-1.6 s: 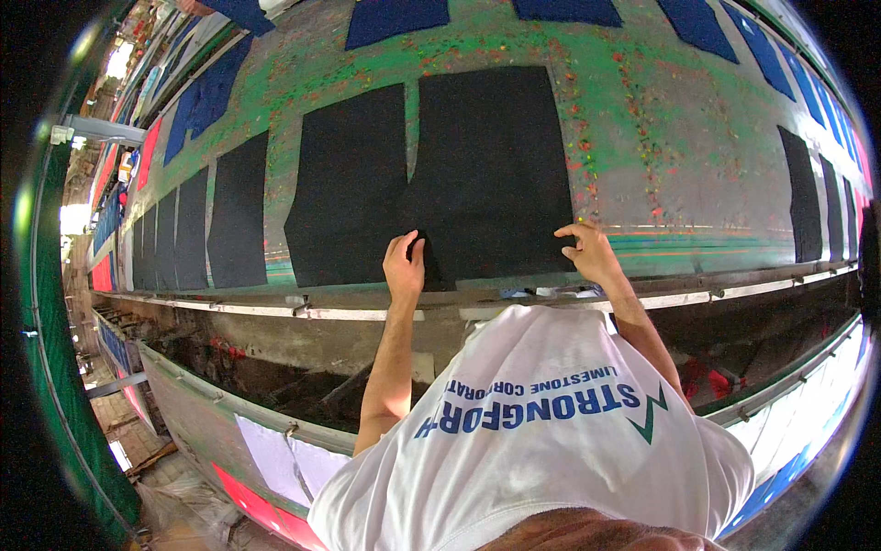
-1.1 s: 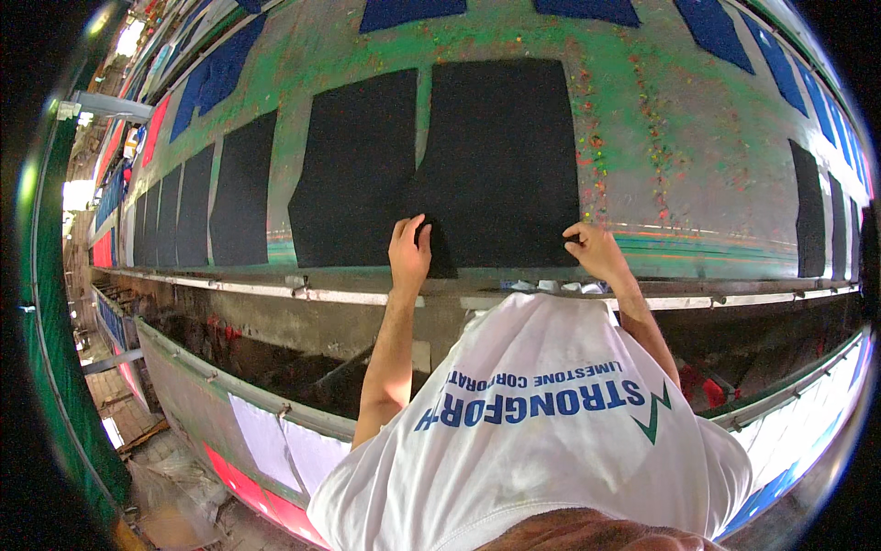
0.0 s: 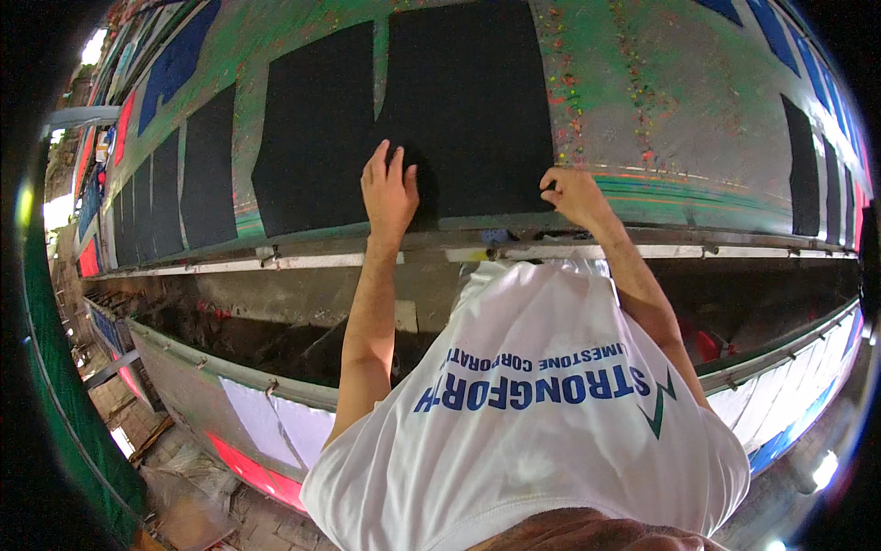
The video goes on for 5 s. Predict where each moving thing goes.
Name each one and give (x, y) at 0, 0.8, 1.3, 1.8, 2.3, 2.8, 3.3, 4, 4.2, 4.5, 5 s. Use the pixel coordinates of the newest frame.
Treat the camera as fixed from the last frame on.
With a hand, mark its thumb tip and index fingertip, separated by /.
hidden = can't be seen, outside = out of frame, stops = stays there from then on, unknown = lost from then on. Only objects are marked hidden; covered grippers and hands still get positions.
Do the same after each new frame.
left hand: (414, 168)/(398, 149) (518, 58)/(503, 27) (510, 38)/(489, 10) (443, 154)/(428, 119) (465, 120)/(452, 85) (561, 219)/(572, 175) (541, 94)/(510, 67) (398, 163)/(357, 195) (386, 165)/(347, 195) (449, 136)/(399, 144) (758, 196)/(751, 187)
right hand: (544, 197)/(547, 188) (550, 218)/(554, 216) (550, 218)/(554, 213) (547, 203)/(559, 197) (546, 195)/(561, 196) (579, 220)/(594, 222) (643, 232)/(651, 228) (659, 241)/(664, 236) (667, 241)/(669, 234) (732, 202)/(731, 199) (805, 205)/(806, 206)

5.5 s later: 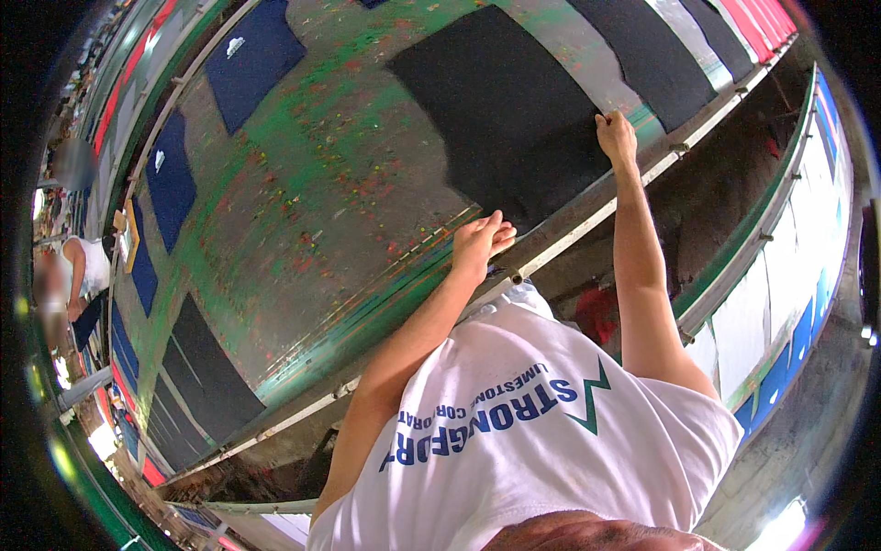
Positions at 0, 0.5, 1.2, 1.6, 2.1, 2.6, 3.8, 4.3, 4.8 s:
black fabric panel: (504, 113) (502, 104) (321, 337) (229, 352) (166, 269) (237, 314) (269, 309) stops
left hand: (497, 214)/(502, 220) (497, 190)/(489, 194) (260, 397)/(249, 387) (174, 391)/(171, 382) (108, 335)/(108, 326) (213, 365)/(215, 361) (273, 383)/(267, 379) stops
right hand: (596, 113)/(606, 119) (590, 98)/(589, 106) (472, 212)/(476, 193) (255, 273)/(248, 256) (132, 257)/(124, 239) (286, 322)/(281, 302) (337, 357)/(323, 332) (342, 361)/(321, 341) (343, 360)/(322, 341)

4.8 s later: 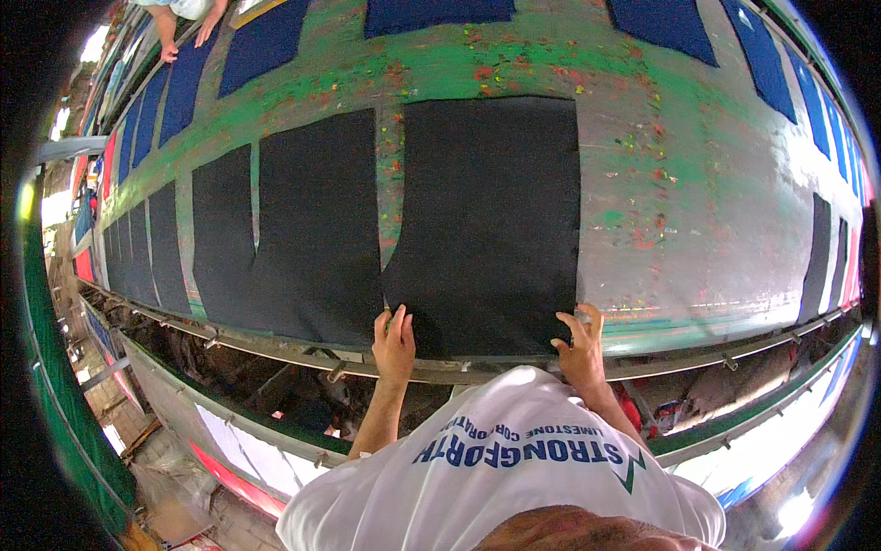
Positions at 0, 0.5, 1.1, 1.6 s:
left hand: (409, 318)/(402, 306) (456, 293)/(452, 269) (453, 122)/(423, 94) (476, 299)/(462, 261)
right hand: (557, 343)/(560, 315) (537, 308)/(536, 279) (515, 132)/(536, 100) (503, 293)/(490, 255)

